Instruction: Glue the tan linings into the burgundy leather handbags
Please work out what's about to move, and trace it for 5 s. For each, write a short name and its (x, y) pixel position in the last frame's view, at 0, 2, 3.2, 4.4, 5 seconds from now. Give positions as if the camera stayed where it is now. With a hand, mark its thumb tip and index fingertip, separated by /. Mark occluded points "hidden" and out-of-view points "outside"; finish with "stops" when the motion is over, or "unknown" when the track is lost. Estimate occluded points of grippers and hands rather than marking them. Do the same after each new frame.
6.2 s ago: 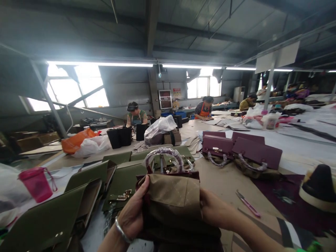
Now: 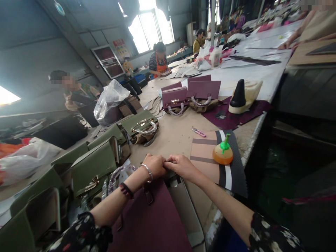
burgundy leather handbag with tan lining: (150, 217) hidden (182, 182) (192, 173) (193, 176)
glue squeeze bottle with green nozzle: (223, 153) (223, 153) (242, 165) (247, 151) (247, 153)

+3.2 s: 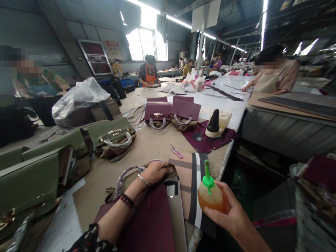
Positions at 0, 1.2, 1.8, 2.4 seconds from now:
burgundy leather handbag with tan lining: (147, 217) (161, 203) (161, 206) (162, 209)
glue squeeze bottle with green nozzle: (212, 198) (218, 181) (217, 182) (218, 184)
left hand: (171, 168)/(167, 175) (181, 168)/(175, 171) stops
right hand: (207, 205)/(210, 184) (218, 187)/(215, 172) (216, 187)/(211, 174) (219, 189)/(211, 180)

